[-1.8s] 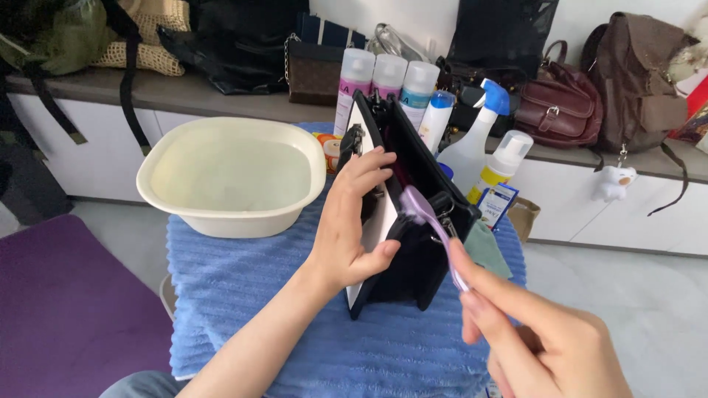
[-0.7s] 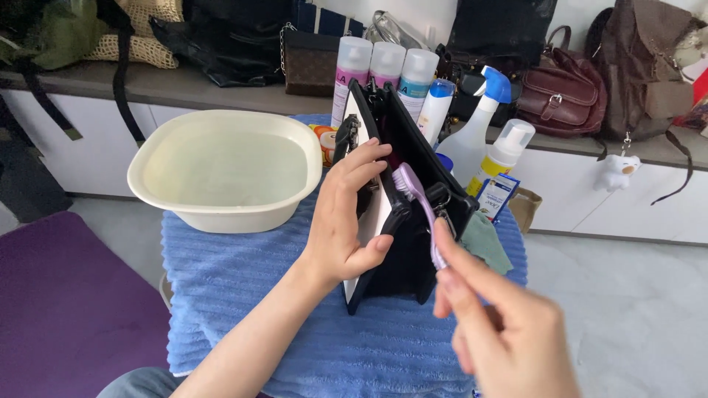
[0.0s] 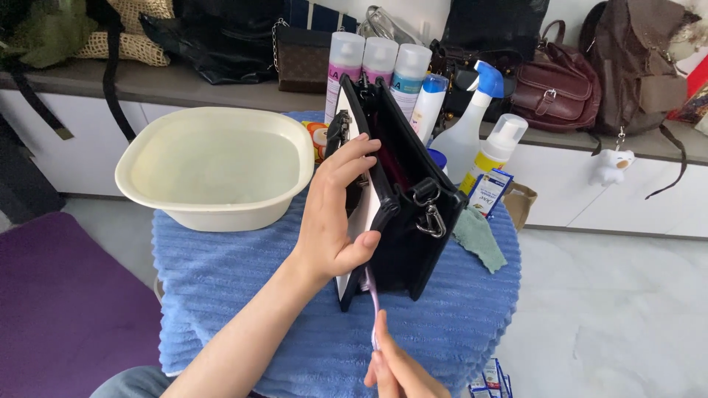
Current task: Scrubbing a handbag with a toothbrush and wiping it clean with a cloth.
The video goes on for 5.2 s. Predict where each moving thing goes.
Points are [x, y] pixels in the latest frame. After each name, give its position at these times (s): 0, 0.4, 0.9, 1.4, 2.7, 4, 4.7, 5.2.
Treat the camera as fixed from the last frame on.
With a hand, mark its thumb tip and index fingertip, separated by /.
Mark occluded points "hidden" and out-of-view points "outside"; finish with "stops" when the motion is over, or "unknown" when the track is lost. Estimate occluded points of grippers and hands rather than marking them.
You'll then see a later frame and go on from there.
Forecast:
black and white handbag: [393, 195] [395, 195] [396, 195] [393, 197] [395, 196] [402, 201] [466, 165] [438, 169]
purple toothbrush: [376, 316] [394, 296] [383, 312] [380, 317] [393, 307] [462, 260] [702, 185] [576, 136]
left hand: [374, 234]/[373, 163] [374, 235]/[373, 161] [373, 234]/[372, 161] [361, 220]/[373, 162] [356, 210]/[374, 162] [418, 220]/[410, 181] [443, 34]/[433, 34] [417, 48]/[400, 36]
right hand: [383, 361]/[374, 314] [399, 338]/[399, 294] [391, 348]/[383, 309] [388, 352]/[380, 314] [400, 344]/[400, 299] [415, 291]/[441, 263] [535, 213]/[581, 157] [514, 159]/[524, 109]

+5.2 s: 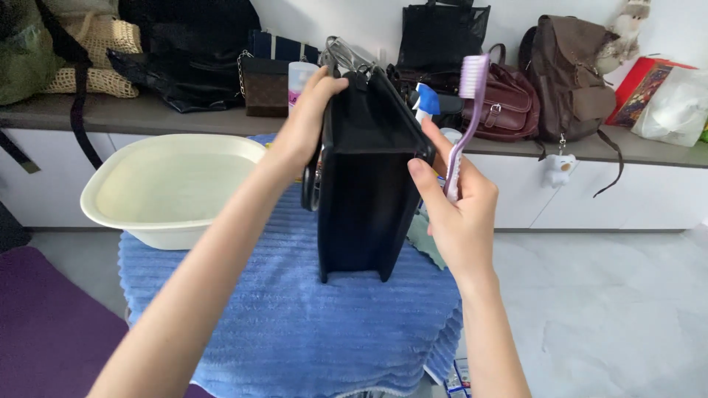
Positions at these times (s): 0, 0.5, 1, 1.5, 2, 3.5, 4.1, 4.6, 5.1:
black and white handbag: [368, 175] [353, 170] [351, 163] [354, 163] [355, 158] [356, 159] [362, 161] [357, 159] [354, 156]
purple toothbrush: [461, 142] [429, 210] [372, 213] [384, 205] [400, 196] [342, 206] [341, 208] [322, 180] [340, 208]
left hand: [340, 78]/[334, 66] [305, 135]/[333, 98] [312, 151]/[327, 106] [306, 152]/[330, 110] [309, 152]/[333, 109] [300, 151]/[330, 113] [304, 154]/[331, 111] [303, 154]/[330, 108] [298, 152]/[328, 108]
right hand: [417, 162]/[424, 123] [430, 220]/[411, 191] [387, 237]/[377, 200] [398, 226]/[387, 191] [403, 226]/[403, 181] [348, 236]/[349, 193] [346, 236]/[352, 193] [332, 212]/[331, 170] [344, 239]/[345, 197]

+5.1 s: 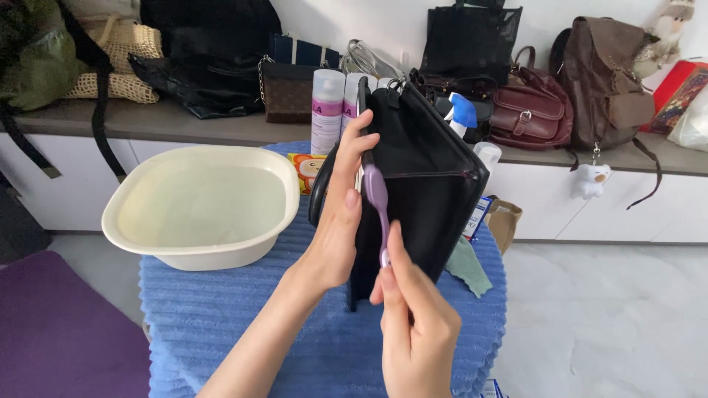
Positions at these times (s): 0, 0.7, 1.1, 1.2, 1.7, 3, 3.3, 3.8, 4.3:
purple toothbrush: [385, 243] [367, 301] [392, 241] [387, 261] [392, 265] [407, 271] [398, 275] [401, 255] [404, 241]
left hand: [350, 190]/[379, 135] [321, 193]/[365, 131] [340, 197]/[382, 135] [339, 197]/[380, 134] [342, 204]/[382, 134] [360, 197]/[377, 135] [362, 193]/[374, 134] [361, 192]/[371, 136] [345, 190]/[364, 134]
right hand: [389, 277]/[392, 231] [371, 327]/[371, 286] [402, 271]/[399, 231] [397, 286]/[395, 246] [400, 287]/[400, 250] [418, 292]/[417, 258] [409, 294]/[407, 259] [409, 279]/[407, 244] [412, 267]/[413, 231]

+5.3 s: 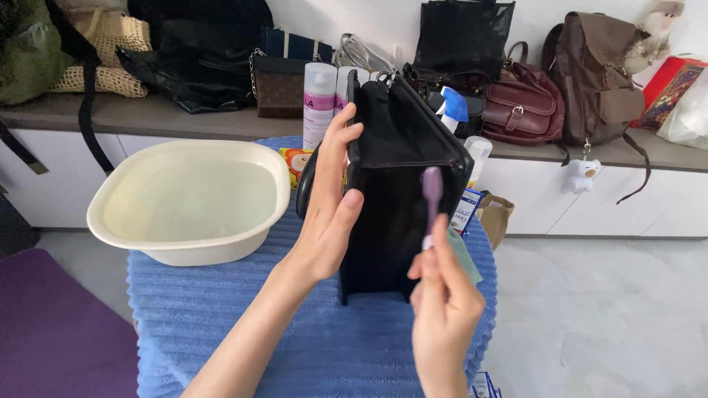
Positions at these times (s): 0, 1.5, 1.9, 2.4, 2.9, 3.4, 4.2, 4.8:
purple toothbrush: [429, 233] [418, 258] [420, 243] [428, 247] [400, 262] [399, 265] [389, 248] [406, 236]
right hand: [429, 259]/[439, 222] [418, 284]/[423, 248] [420, 270]/[424, 233] [427, 273]/[435, 236] [405, 283]/[408, 247] [407, 286]/[409, 249] [401, 272]/[399, 236] [411, 260]/[416, 222]

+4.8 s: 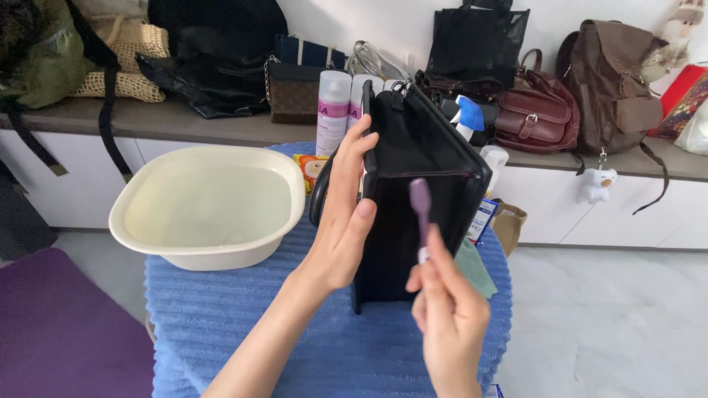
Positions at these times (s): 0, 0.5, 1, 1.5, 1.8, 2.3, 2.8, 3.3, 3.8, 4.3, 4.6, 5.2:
purple toothbrush: [424, 247] [437, 240] [443, 235] [458, 234] [412, 242] [395, 241] [422, 246] [423, 244] [448, 252] [427, 258] [403, 282] [424, 272]
right hand: [428, 271]/[434, 232] [438, 265]/[445, 225] [442, 262]/[451, 220] [454, 263]/[465, 220] [423, 270]/[425, 227] [408, 271]/[412, 228] [434, 274]/[437, 231] [428, 272]/[436, 231] [443, 279]/[454, 242] [431, 284]/[432, 248] [413, 305]/[408, 270] [433, 297]/[432, 262]

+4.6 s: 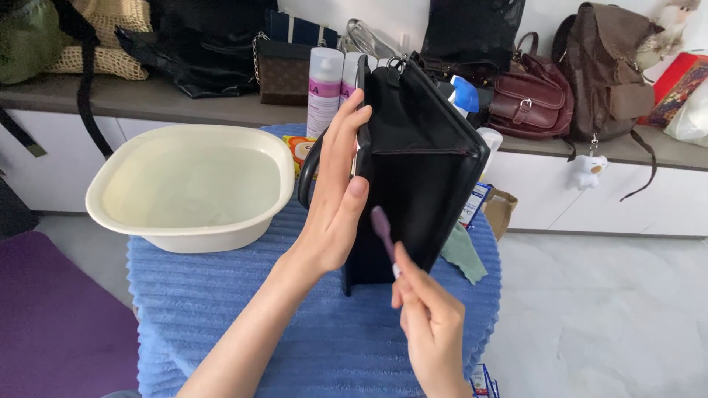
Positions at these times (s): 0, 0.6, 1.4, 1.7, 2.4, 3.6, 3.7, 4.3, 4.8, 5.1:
purple toothbrush: [395, 262] [416, 252] [422, 281] [447, 282] [463, 197] [454, 218] [472, 193] [465, 233] [474, 250] [501, 213]
left hand: [358, 180]/[370, 109] [359, 179]/[371, 109] [357, 176]/[364, 106] [368, 171]/[370, 110] [380, 135]/[382, 145] [369, 135]/[386, 138] stops
right hand: [405, 285]/[400, 250] [425, 277]/[424, 242] [433, 302]/[427, 265] [444, 300]/[438, 264] [503, 214]/[454, 193] [500, 231]/[443, 215] [509, 217]/[459, 197] [509, 246]/[460, 226] [521, 292]/[473, 244] [559, 273]/[502, 213]

